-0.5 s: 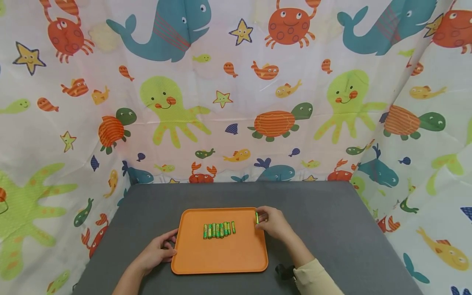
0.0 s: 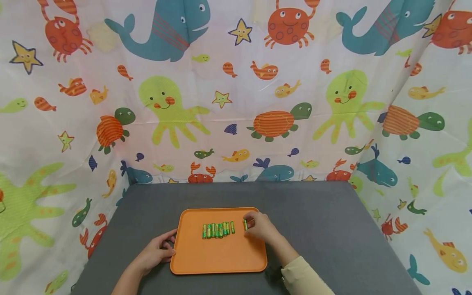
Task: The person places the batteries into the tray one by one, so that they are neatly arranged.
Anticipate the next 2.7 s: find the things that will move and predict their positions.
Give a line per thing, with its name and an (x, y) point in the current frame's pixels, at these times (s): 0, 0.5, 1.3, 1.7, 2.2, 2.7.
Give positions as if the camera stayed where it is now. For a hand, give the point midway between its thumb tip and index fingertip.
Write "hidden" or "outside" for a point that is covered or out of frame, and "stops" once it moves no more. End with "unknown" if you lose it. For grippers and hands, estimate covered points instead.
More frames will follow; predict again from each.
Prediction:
green and yellow battery: (245, 225) (235, 228) stops
green and yellow battery: (265, 221) (265, 221) (265, 221) (265, 222) (267, 220) (257, 216)
right hand: (245, 225) (238, 227) (262, 218) (267, 222) (267, 220) (258, 215)

